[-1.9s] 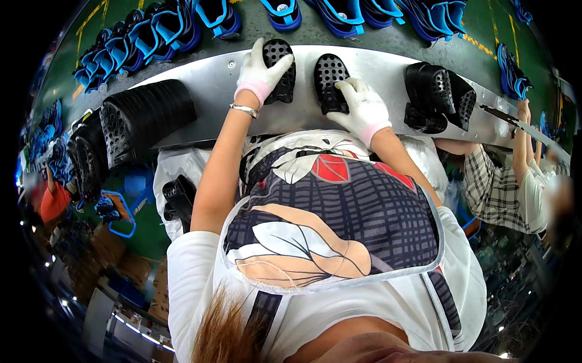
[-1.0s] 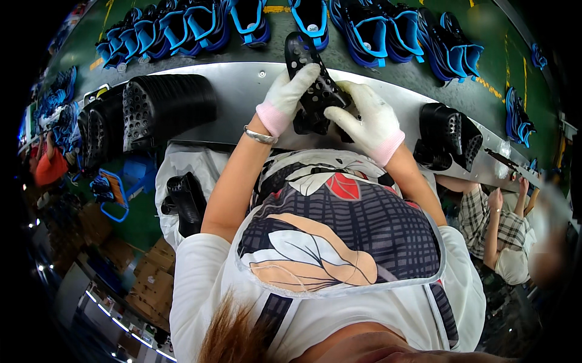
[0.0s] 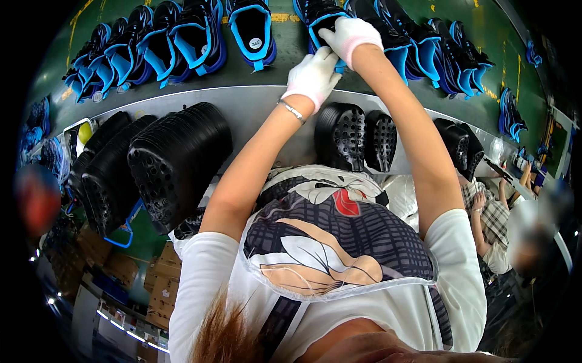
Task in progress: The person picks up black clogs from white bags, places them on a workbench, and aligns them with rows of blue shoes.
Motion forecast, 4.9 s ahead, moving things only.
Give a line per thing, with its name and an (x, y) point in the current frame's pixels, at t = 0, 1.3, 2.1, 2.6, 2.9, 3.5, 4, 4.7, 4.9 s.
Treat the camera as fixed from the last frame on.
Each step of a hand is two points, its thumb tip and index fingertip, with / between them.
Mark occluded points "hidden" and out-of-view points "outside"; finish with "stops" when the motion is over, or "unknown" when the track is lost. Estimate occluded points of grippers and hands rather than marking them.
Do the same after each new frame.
black and blue sneaker: (323, 23) (242, 34) stops
black and blue sneaker: (389, 41) (389, 41) (389, 41) (389, 41) (389, 41) (337, 29) (332, 30) (328, 31) (307, 45)
black perforated shoe insert: hidden (344, 129) (358, 142) (353, 124) (374, 89) hidden hidden hidden hidden
left hand: (338, 76)/(335, 58) (308, 107)/(298, 94) (308, 111)/(305, 100) (355, 100)/(354, 91) (364, 73)/(354, 78) (362, 88)/(355, 71) (357, 83)/(347, 77) (351, 50)/(323, 54) (298, 61)/(305, 48)
right hand: (325, 33)/(339, 37) (353, 163)/(357, 142) (365, 176)/(373, 159) (361, 154)/(367, 129) (382, 108)/(395, 99) (343, 42)/(351, 47) (339, 43)/(343, 44) (404, 121)/(405, 107) (406, 146)/(405, 137)

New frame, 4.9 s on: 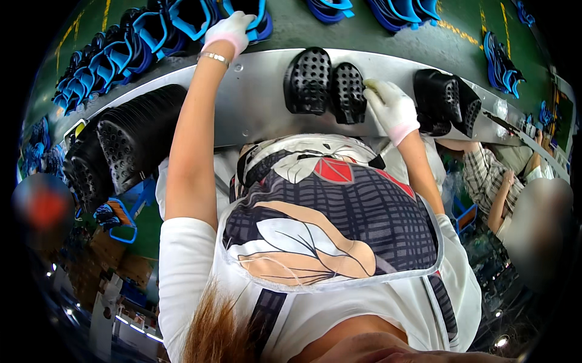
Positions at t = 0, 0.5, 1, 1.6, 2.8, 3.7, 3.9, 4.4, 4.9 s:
black and blue sneaker: (252, 16) (226, 12) stops
black and blue sneaker: (329, 9) (329, 9) (329, 9) (329, 9) outside outside stops
black and blue sneaker: (393, 13) (393, 13) (393, 13) (393, 13) (393, 13) (393, 13) outside (343, 7) (343, 7)
black and blue sneaker: (422, 10) (422, 10) (422, 10) (422, 10) (422, 10) outside outside (384, 15) (384, 15)
black perforated shoe insert: (312, 79) (312, 79) (311, 81) (306, 58) hidden hidden hidden hidden hidden
stack of black shoe inserts: (348, 93) (346, 96) (345, 101) (389, 101) stops
left hand: (245, 32)/(251, 20) (275, 67)/(270, 46) (296, 70)/(280, 53) (319, 55)/(317, 51) (334, 23)/(328, 25) (294, 46)/(292, 21) (297, 75)/(294, 55) (310, 92)/(305, 77) (319, 99)/(312, 88)
right hand: (368, 94)/(367, 84) (347, 127)/(351, 102) (363, 124)/(368, 103) (337, 94)/(346, 69) outside (398, 10)/(405, 8) (374, 6)/(378, 8) (379, 41)/(381, 36) (359, 121)/(363, 97)

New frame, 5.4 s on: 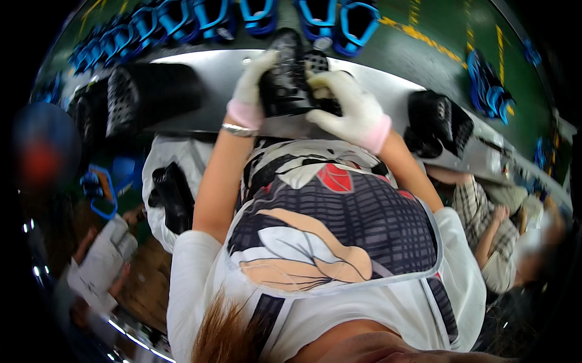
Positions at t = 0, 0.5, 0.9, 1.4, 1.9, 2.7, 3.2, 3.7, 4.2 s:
black and blue sneaker: (316, 20) (316, 20) (316, 20) outside (312, 1) outside (302, 8) hidden hidden
black perforated shoe insert: (287, 71) (305, 59) (311, 53) hidden hidden hidden hidden hidden hidden
black perforated shoe insert: hidden hidden hidden hidden hidden (336, 88) (336, 88) (336, 88) (346, 74)
stack of black shoe inserts: (347, 99) (347, 99) (347, 99) (347, 99) (347, 99) (347, 99) (363, 112) (371, 113) hidden
left hand: (269, 49)/(301, 58) (305, 41)/(290, 40) (300, 34)/(301, 37) (330, 47)/(325, 30) (331, 44)/(322, 44) (319, 4)/(307, 9) (296, 45)/(296, 24) (310, 62)/(308, 44) (348, 59)/(356, 58)
right hand: (313, 116)/(315, 82) (321, 78)/(324, 71) (315, 63)/(327, 54) (328, 11)/(342, 15) (315, 12)/(323, 16) (381, 76)/(383, 69) (356, 142)/(369, 118) (364, 141)/(376, 122) (363, 116)/(373, 88)

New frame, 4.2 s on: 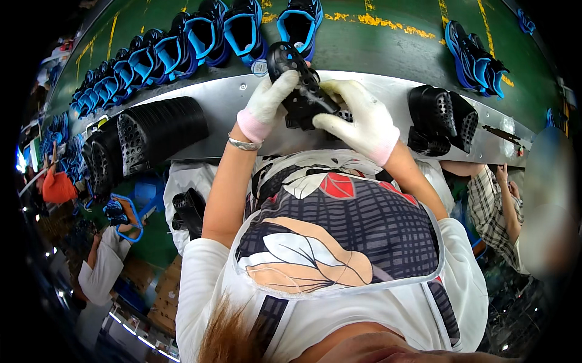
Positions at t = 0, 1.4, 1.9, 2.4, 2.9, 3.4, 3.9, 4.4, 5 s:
black and blue sneaker: (298, 25) (304, 20) (300, 25) (295, 28) (291, 29) (293, 33) (275, 26) stops
black and blue sneaker: (465, 58) (465, 58) (465, 58) (459, 75) (417, 45) (329, 17) stops
black and blue sneaker: (487, 66) (487, 66) (487, 66) (484, 79) (442, 51) (381, 23) (358, 20) stops
black perforated shoe insert: hidden hidden (322, 96) (322, 96) (322, 96) (322, 96) (319, 94) (316, 94) (310, 91)
left hand: (291, 71)/(307, 65) (324, 64)/(316, 66) (315, 64)/(310, 55) (304, 66)/(298, 54) (306, 67)/(301, 57) (304, 61)/(302, 47) (301, 86)/(294, 72) (305, 103)/(299, 92) (299, 68)/(320, 65)
right hand: (318, 120)/(325, 90) (307, 31)/(315, 36) (368, 24)/(373, 25) (479, 77)/(487, 79) (432, 40)/(437, 45) (358, 39)/(367, 33) (328, 128)/(332, 105) (325, 128)/(334, 107) (336, 123)/(335, 93)

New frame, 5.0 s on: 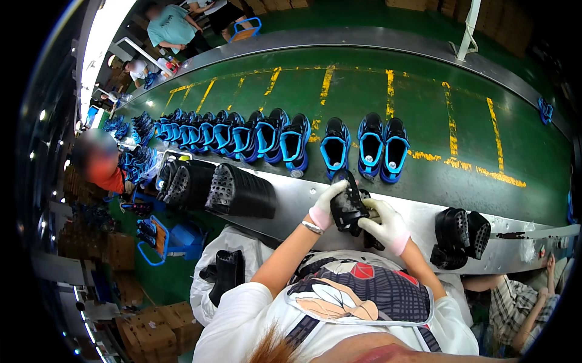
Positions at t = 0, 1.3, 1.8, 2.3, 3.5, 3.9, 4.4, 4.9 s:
black and blue sneaker: (370, 145) (370, 137) (370, 138) (366, 146) (356, 146) stops
black perforated shoe insert: hidden hidden hidden (370, 214) (379, 206) (376, 186) (391, 169) hidden
left hand: (343, 182)/(358, 182) (375, 177)/(371, 172) (375, 179)/(370, 175) (373, 180)/(369, 167) (377, 197)/(390, 204) (377, 184)/(380, 184) (384, 183)/(386, 169) (389, 186)/(386, 183)
right hand: (361, 224)/(364, 203) (370, 153)/(376, 158) (374, 153)/(374, 154) (387, 173)/(390, 176) (388, 236)/(394, 216) (379, 208)/(391, 211) (398, 172)/(409, 184) (383, 156)/(390, 161)

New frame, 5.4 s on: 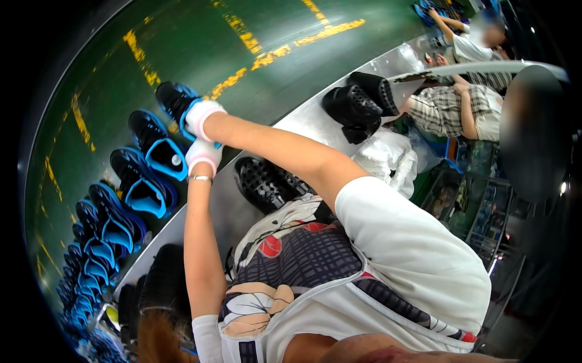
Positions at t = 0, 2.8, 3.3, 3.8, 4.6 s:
black and blue sneaker: (180, 106) (176, 127) (176, 127) hidden hidden

